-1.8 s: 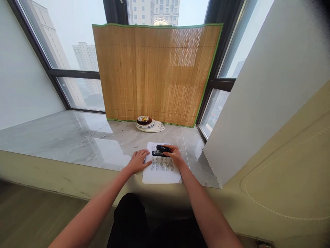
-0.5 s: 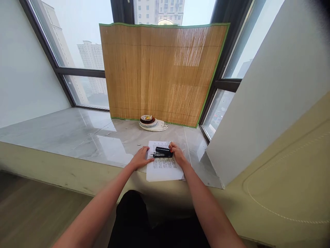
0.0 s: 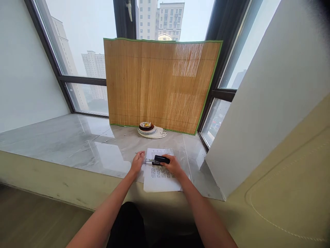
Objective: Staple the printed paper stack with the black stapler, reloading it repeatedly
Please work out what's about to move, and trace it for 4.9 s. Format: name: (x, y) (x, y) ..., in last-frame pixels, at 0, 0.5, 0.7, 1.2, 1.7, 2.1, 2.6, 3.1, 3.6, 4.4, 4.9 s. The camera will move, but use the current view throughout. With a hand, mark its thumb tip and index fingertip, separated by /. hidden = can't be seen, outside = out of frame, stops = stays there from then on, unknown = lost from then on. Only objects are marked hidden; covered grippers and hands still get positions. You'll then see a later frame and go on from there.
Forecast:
black stapler: (161, 161) (153, 159) (155, 160) (163, 157) (162, 162) stops
strip of staples: (137, 153) (137, 153) (137, 153) (137, 153) (137, 153) (137, 153) (137, 153) (138, 153) (144, 157) (149, 160) hidden
strip of staples: hidden hidden hidden hidden hidden (154, 162) (183, 155) (182, 150) stops
left hand: (144, 154)/(145, 153) (141, 153)/(147, 154) (144, 153)/(147, 154) (144, 151)/(144, 154) (148, 154)/(147, 156) (152, 160)/(152, 160) (136, 154)/(138, 152) (137, 154)/(138, 155) (143, 157)/(144, 158) (149, 162)/(151, 161) (149, 163)/(151, 164)
right hand: (160, 163)/(160, 157) (157, 162)/(151, 162) (156, 164)/(150, 164) (165, 158)/(164, 153) (163, 159)/(162, 157) (149, 164)/(146, 162) (181, 155)/(182, 154) (181, 151)/(183, 149) (169, 155)/(169, 154) (161, 164)/(160, 157) (161, 166)/(159, 160)

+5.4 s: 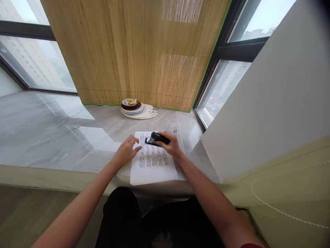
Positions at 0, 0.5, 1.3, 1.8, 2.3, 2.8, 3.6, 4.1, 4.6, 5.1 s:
black stapler: (158, 139) (179, 132) (172, 136) (173, 137) (174, 138) (174, 139) (171, 138) (169, 136) (169, 136) (166, 137)
printed paper stack: (153, 158) (153, 158) (153, 158) (144, 158) (147, 160) (147, 160) (149, 157) stops
left hand: (140, 147)/(139, 145) (141, 149)/(143, 146) (162, 152)/(168, 142) (159, 152)/(165, 145) (162, 155)/(169, 146) (161, 155)/(168, 147) (158, 147)/(165, 144) (159, 153)/(167, 143) (160, 154)/(167, 143) (163, 153)/(167, 145)
right hand: (156, 142)/(156, 135) (177, 134)/(176, 129) (171, 137)/(168, 133) (172, 137)/(168, 134) (173, 138)/(169, 135) (173, 139)/(168, 135) (169, 139)/(165, 134) (166, 135)/(162, 132) (166, 136)/(162, 133) (166, 137)/(159, 133)

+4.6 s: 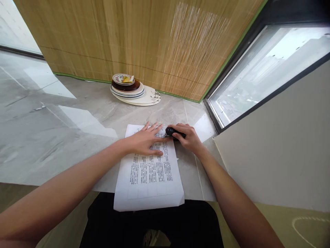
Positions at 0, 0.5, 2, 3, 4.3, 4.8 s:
black stapler: (175, 132) (172, 134) (173, 134) (187, 120) (138, 148) (138, 148)
strip of staples: hidden hidden hidden hidden (186, 129) (177, 124)
left hand: (163, 156)/(172, 141) (167, 156)/(172, 144) (165, 156)/(171, 145) (92, 134)/(89, 125) stops
right hand: (172, 132)/(166, 127) (172, 133)/(163, 128) (171, 136)/(164, 127) (185, 121)/(186, 110) (151, 133)/(148, 129) (178, 124)/(173, 123)

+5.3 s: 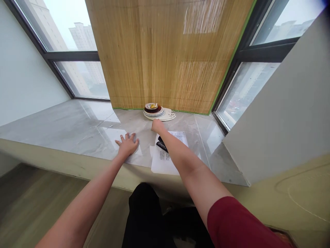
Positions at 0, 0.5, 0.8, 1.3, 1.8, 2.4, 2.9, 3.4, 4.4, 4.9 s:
black stapler: (162, 144) (162, 144) (166, 144) (174, 141) (173, 142) (174, 141) (169, 144) (171, 143) (177, 142) (177, 142)
strip of staples: (170, 129) (150, 129) stops
left hand: (137, 139)/(134, 133) (137, 139)/(134, 134) (150, 142)/(149, 135) (163, 148)/(164, 141) (163, 148)/(160, 137) (163, 148)/(159, 134) (153, 135)/(161, 138) (158, 138)/(161, 136) (173, 149)/(170, 152) (169, 140)/(168, 148)

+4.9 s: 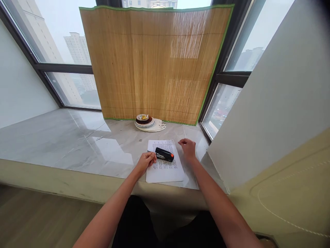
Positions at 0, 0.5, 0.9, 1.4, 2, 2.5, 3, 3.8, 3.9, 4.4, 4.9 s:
black stapler: (164, 155) (164, 155) (164, 155) (164, 155) (164, 155) (165, 155) (166, 154) (163, 161) (166, 164) (165, 165) (159, 163)
strip of staples: (140, 141) (140, 141) (140, 140) (145, 151) (148, 150) hidden hidden hidden hidden hidden hidden
left hand: (157, 153)/(157, 160) (153, 151)/(154, 159) (141, 141)/(141, 140) (144, 152)/(147, 151) (147, 149)/(149, 148) (152, 152)/(153, 152) (149, 153)/(153, 153) (148, 156)/(148, 156) (144, 154)/(143, 155) (139, 156)/(140, 157) (139, 155)/(139, 157)
right hand: (177, 143)/(177, 146) (183, 144)/(183, 146) (182, 151)/(180, 153) (178, 148)/(178, 152) (165, 158)/(164, 152) (165, 158)/(164, 153) (167, 156)/(165, 151) (166, 163)/(164, 159) (170, 166)/(168, 161) (169, 167)/(167, 162) (162, 165)/(160, 161)

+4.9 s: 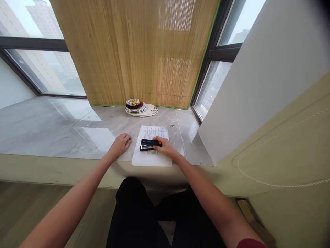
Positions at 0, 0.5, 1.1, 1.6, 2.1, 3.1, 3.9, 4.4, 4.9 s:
black stapler: (151, 145) (163, 145) (144, 147) (154, 145) (152, 143) (175, 128) (175, 128) (173, 129) (169, 129)
printed paper stack: (153, 147) (165, 147) (144, 148) (157, 145) stops
left hand: (131, 140)/(131, 141) (131, 139)/(132, 141) (123, 137)/(126, 138) (124, 137)/(127, 138) (135, 144)/(140, 139) (163, 142)/(167, 136) (167, 143)/(171, 135) stops
right hand: (154, 147)/(152, 143) (173, 132)/(171, 133) (140, 129)/(138, 126) (154, 127)/(151, 124) (151, 142)/(148, 137) (174, 129)/(171, 124) (175, 127)/(171, 124) (175, 128)/(168, 124) (170, 129)/(164, 125)

